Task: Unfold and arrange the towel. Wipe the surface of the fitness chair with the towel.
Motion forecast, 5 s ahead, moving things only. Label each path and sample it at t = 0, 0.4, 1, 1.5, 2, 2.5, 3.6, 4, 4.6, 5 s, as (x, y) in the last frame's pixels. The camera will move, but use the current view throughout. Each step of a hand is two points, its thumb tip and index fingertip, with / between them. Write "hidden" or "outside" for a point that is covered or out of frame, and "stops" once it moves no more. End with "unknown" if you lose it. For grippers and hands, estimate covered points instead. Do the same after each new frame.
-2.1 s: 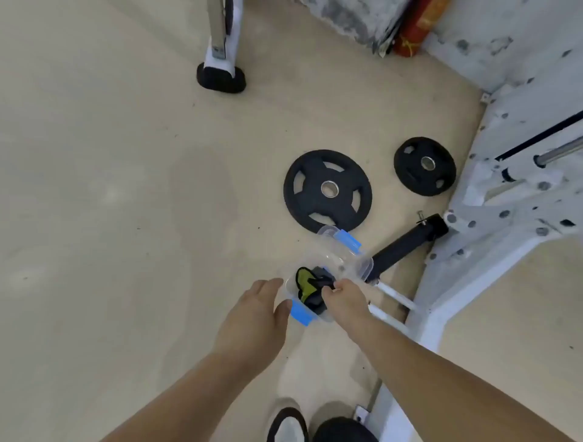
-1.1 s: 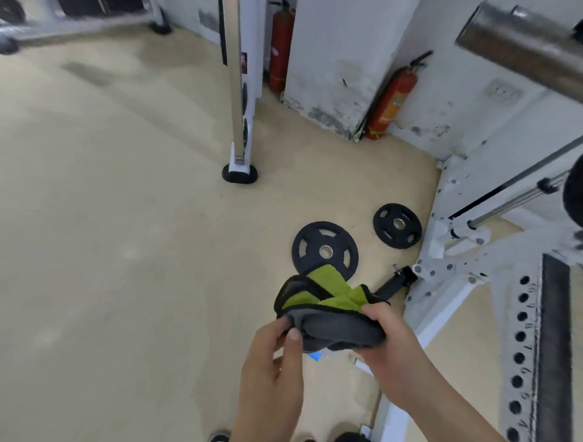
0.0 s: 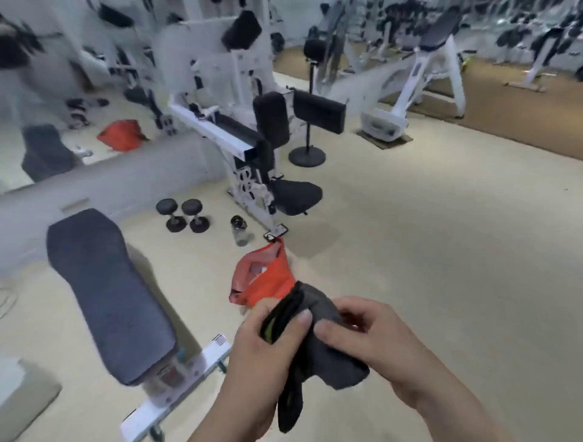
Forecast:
gray and green towel: (314, 346) outside outside outside outside outside (52, 202) (78, 227) (63, 242) (64, 238)
left hand: (314, 314)/(305, 313) outside outside outside outside outside (6, 208)/(10, 207) (50, 228)/(47, 230) (32, 241)/(35, 244) (30, 242)/(43, 238)
right hand: (315, 328)/(313, 320) outside outside outside outside outside (51, 199)/(58, 197) (64, 231)/(82, 227) (50, 246)/(63, 237) (50, 241)/(66, 232)

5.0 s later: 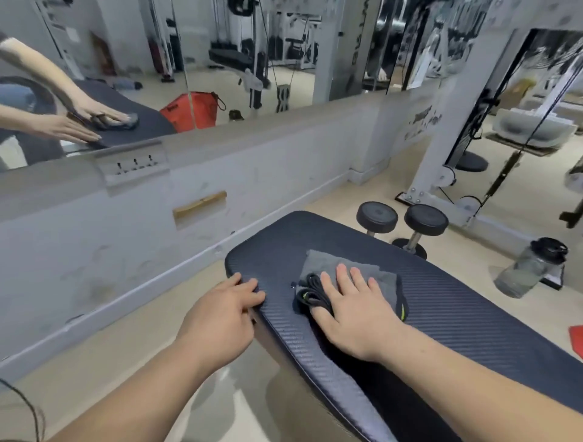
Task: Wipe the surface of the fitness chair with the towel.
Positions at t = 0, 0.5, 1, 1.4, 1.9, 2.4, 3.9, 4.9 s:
gray and green towel: (350, 290) (306, 275) (319, 239) (298, 309) (315, 304) (379, 313) (512, 336) (459, 380)
left hand: (240, 306)/(271, 288) (222, 300)/(246, 271) (228, 304)/(252, 272) (225, 306)/(251, 270) (239, 305)/(255, 277) (287, 316)/(309, 302) (383, 345)/(408, 325) (460, 430)/(486, 373)
right hand: (315, 302)/(326, 270) (279, 300)/(285, 264) (291, 249)/(301, 228) (284, 346)/(273, 299) (292, 337)/(288, 289) (348, 334)/(350, 291) (470, 339)/(477, 308) (560, 406)/(534, 387)

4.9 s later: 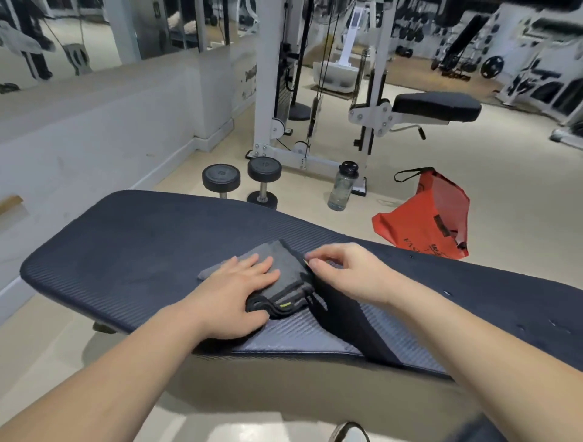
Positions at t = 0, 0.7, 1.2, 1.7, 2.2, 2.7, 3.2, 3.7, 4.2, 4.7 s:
gray and green towel: (264, 278) (292, 265) (335, 252) (361, 279) (354, 289) (394, 279) (414, 281) (413, 292) (434, 304) (461, 314)
left hand: (268, 309)/(282, 265) (317, 286)/(308, 255) (364, 272)/(356, 245) (377, 308)/(374, 272) (307, 285)/(325, 268) (319, 284)/(341, 267) (338, 293)/(359, 273) (357, 300)/(381, 275) (410, 299)/(434, 274) (453, 348)/(464, 290)
right hand: (311, 264)/(304, 260) (388, 260)/(373, 260) (420, 247)/(404, 243) (413, 245)/(400, 244) (341, 311)/(327, 272) (378, 306)/(371, 267) (393, 307)/(389, 269) (395, 319)/(386, 279) (404, 334)/(392, 293) (456, 345)/(433, 310)

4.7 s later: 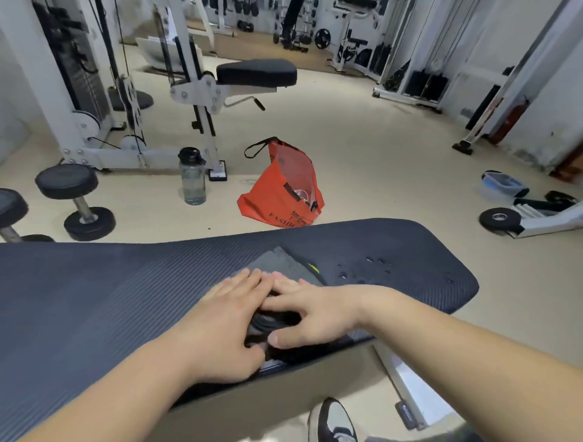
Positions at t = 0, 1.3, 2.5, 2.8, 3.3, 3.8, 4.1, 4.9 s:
gray and green towel: (273, 293) (363, 259) (425, 237) (452, 261) (423, 254) (358, 241) (395, 291) (380, 295)
left hand: (266, 338)/(272, 267) (382, 286)/(371, 252) (432, 259)/(435, 239) (459, 284)/(470, 265) (412, 273)/(427, 256) (352, 263)/(365, 242) (378, 315)/(402, 297) (366, 320)/(393, 298)
right hand: (270, 332)/(254, 298) (466, 264)/(465, 277) (490, 266)/(469, 277) (497, 259)/(473, 273) (477, 261)/(469, 267) (438, 253)/(431, 255) (415, 249)/(410, 258) (385, 251)/(380, 258)

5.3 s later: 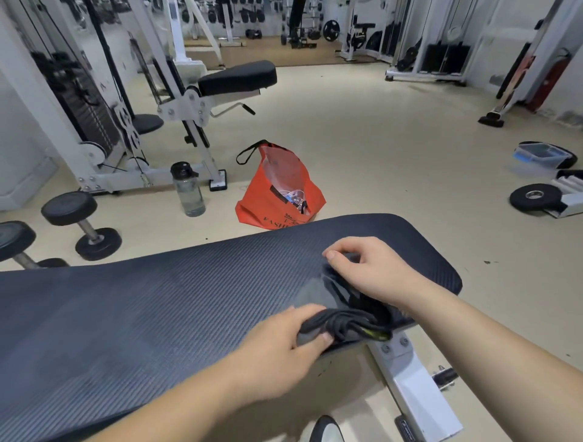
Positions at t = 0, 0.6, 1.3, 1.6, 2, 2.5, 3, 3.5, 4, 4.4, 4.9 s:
gray and green towel: (339, 313) (333, 286) (329, 256) (330, 258) (353, 241) (378, 235) (330, 237) (281, 254) (203, 273) (141, 300) outside
left hand: (330, 330)/(338, 312) (309, 258)/(298, 232) (356, 274)/(346, 262) (343, 265)/(336, 237) (365, 253)/(361, 225) (405, 250)/(392, 225) (345, 251)/(340, 228) (300, 272)/(298, 244) (220, 290)/(221, 259) (164, 315)/(160, 283) outside
right hand: (329, 252)/(326, 264) (363, 244)/(366, 232) (411, 251)/(404, 251) (417, 252)/(417, 248) (438, 251)/(434, 250) (467, 250)/(459, 262) (404, 240)/(397, 242) (326, 237)/(323, 244) (267, 239)/(266, 246) (190, 258)/(191, 266) (93, 299)/(99, 310)

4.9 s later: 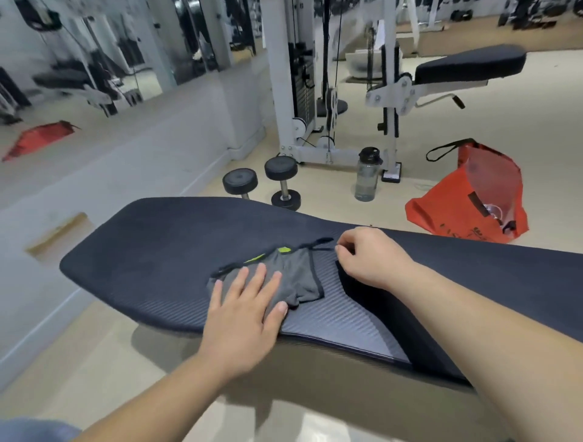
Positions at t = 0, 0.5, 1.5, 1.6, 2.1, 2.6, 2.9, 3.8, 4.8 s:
gray and green towel: (271, 279) (284, 266) (268, 256) (241, 259) (166, 275) (138, 264) (126, 253) (225, 218) (117, 218)
left hand: (283, 301)/(279, 269) (282, 281)/(291, 251) (274, 270)/(282, 242) (239, 269)/(250, 244) (163, 286)/(175, 259) (131, 274)/(144, 251) (132, 261)/(139, 239) (241, 224)/(247, 208) (126, 224)/(127, 209)
right hand: (340, 247)/(340, 257) (345, 233)/(345, 238) (295, 227)/(293, 229) (275, 227)/(272, 228) (199, 248)/(199, 251) (182, 255)/(184, 251) (179, 223)/(190, 219) (249, 186)/(249, 195) (135, 225)/(146, 221)

